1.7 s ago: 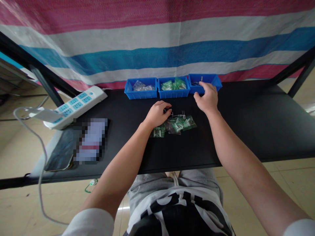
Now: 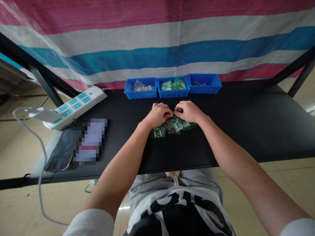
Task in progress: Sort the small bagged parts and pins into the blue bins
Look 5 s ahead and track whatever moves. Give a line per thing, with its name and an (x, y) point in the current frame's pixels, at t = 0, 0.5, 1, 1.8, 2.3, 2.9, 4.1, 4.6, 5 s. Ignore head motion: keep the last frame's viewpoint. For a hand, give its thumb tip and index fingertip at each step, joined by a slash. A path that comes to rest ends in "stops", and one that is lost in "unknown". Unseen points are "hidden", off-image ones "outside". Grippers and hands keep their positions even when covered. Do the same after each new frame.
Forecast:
thin metal pin: hidden (173, 109) (173, 107) (173, 104) (173, 105) (173, 105) (200, 77) hidden hidden
left hand: (171, 115)/(173, 116) (171, 111)/(171, 111) (173, 108)/(168, 109) (171, 106)/(170, 108) (170, 107)/(169, 108) (171, 106)/(170, 108) (170, 110)/(171, 108) (169, 111)/(171, 110) (166, 110)/(172, 109)
right hand: (175, 113)/(176, 114) (176, 110)/(174, 112) (172, 106)/(174, 113) (174, 103)/(174, 105) (173, 104)/(175, 108) (173, 105)/(174, 105) (195, 96)/(197, 81) (192, 97)/(193, 83) (179, 107)/(177, 106)

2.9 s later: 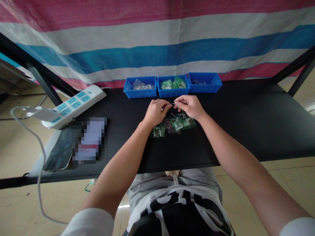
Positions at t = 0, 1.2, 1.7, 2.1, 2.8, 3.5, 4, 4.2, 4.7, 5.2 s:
thin metal pin: (173, 104) (200, 76) hidden hidden hidden hidden hidden hidden hidden hidden
thin metal pin: hidden hidden hidden hidden (171, 114) (171, 115) (171, 114) (171, 114) (175, 103) (172, 103)
left hand: (171, 105)/(170, 107) (170, 109)/(171, 108) (169, 110)/(171, 109) (166, 109)/(171, 108) (165, 109)/(170, 109) (163, 105)/(168, 98) (165, 107)/(170, 103) (166, 108)/(170, 104) (173, 106)/(175, 108) (170, 106)/(169, 107)
right hand: (173, 104)/(174, 104) (195, 95)/(197, 79) (192, 96)/(194, 82) (179, 106)/(177, 105) (173, 115)/(173, 116) (173, 115)/(171, 117) (173, 115)/(173, 116) (173, 113)/(172, 116) (176, 100)/(176, 102) (175, 101)/(176, 103)

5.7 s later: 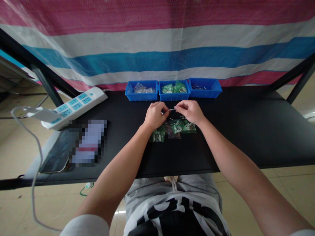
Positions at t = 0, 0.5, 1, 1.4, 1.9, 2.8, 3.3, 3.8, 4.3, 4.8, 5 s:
thin metal pin: (172, 109) (172, 107) (173, 108) (199, 87) (205, 89) hidden hidden hidden hidden hidden hidden
left hand: (169, 110)/(166, 112) (173, 111)/(172, 108) (171, 109)/(172, 107) (170, 111)/(171, 108) (170, 112)/(171, 110) (166, 112)/(170, 111) (167, 112)/(170, 112) (168, 107)/(169, 110) (170, 107)/(171, 110) (170, 107)/(172, 107) (170, 106)/(169, 112)
right hand: (174, 108)/(176, 110) (175, 107)/(176, 109) (175, 107)/(177, 110) (202, 90)/(202, 91) (206, 90)/(208, 92) (171, 116)/(173, 118) (173, 116)/(175, 118) (170, 112)/(171, 112) (170, 113)/(172, 112) (172, 110)/(173, 112) (173, 111)/(174, 112)

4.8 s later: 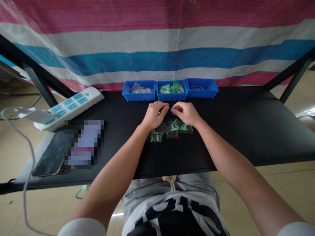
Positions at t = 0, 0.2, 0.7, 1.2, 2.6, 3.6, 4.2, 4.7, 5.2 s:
thin metal pin: (170, 109) (169, 109) (170, 107) (174, 100) hidden hidden hidden hidden hidden
left hand: (168, 107)/(170, 107) (168, 106)/(167, 112) (166, 106)/(168, 107) (165, 107)/(164, 101) (162, 110)/(166, 109) (169, 108)/(168, 115) (170, 110)/(167, 111) stops
right hand: (170, 110)/(171, 112) (171, 111)/(172, 112) (171, 108)/(173, 113) (176, 101)/(178, 107) (178, 114)/(181, 115) (174, 107)/(175, 107) (174, 104)/(176, 108) (174, 104)/(175, 108) (173, 104)/(176, 111)

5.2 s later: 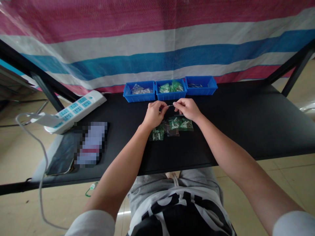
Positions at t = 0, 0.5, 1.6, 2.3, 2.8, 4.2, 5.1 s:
thin metal pin: (170, 106) (170, 106) (170, 107) (193, 84) hidden hidden hidden
small green bag of parts: (186, 125) (186, 125) (186, 125) (186, 125) (186, 125) (176, 109) (173, 110)
pile of small bagged parts: (169, 128) (169, 128) (169, 128) (169, 128) (169, 128) (171, 117) (167, 117)
left hand: (167, 107)/(166, 108) (167, 106)/(167, 112) (167, 107)/(168, 110) (166, 107)/(167, 105) (164, 108)/(167, 106) (172, 115)/(169, 105) (161, 105)/(162, 102)
right hand: (171, 103)/(175, 109) (172, 104)/(174, 109) (171, 105)/(173, 109) (191, 95)/(192, 86) (195, 95)/(199, 83) (176, 99)/(171, 100) (171, 115)/(170, 107)

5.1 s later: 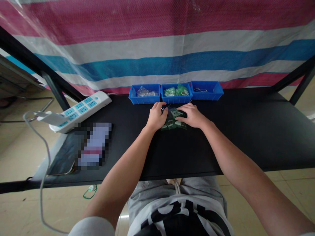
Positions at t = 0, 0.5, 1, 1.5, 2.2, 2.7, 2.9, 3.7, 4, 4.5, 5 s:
small green bag of parts: (178, 113) (180, 113) (176, 108) (176, 106) (174, 111) (164, 99) (166, 93) (172, 90) (174, 90) (177, 90) (174, 91)
left hand: (166, 109)/(167, 105) (163, 105)/(164, 102) (175, 111)/(175, 108) (170, 112)/(175, 108) (172, 112)/(174, 109) (164, 104)/(158, 96) (162, 98)/(161, 97) (166, 86)/(169, 85) (168, 90)/(172, 85) (174, 93)/(176, 87) (167, 89)/(170, 86)
right hand: (176, 118)/(175, 110) (175, 117)/(176, 112) (178, 109)/(179, 108) (179, 105)/(179, 100) (176, 112)/(177, 110) (185, 107)/(181, 104) (183, 109)/(179, 106) (180, 113)/(177, 111) stops

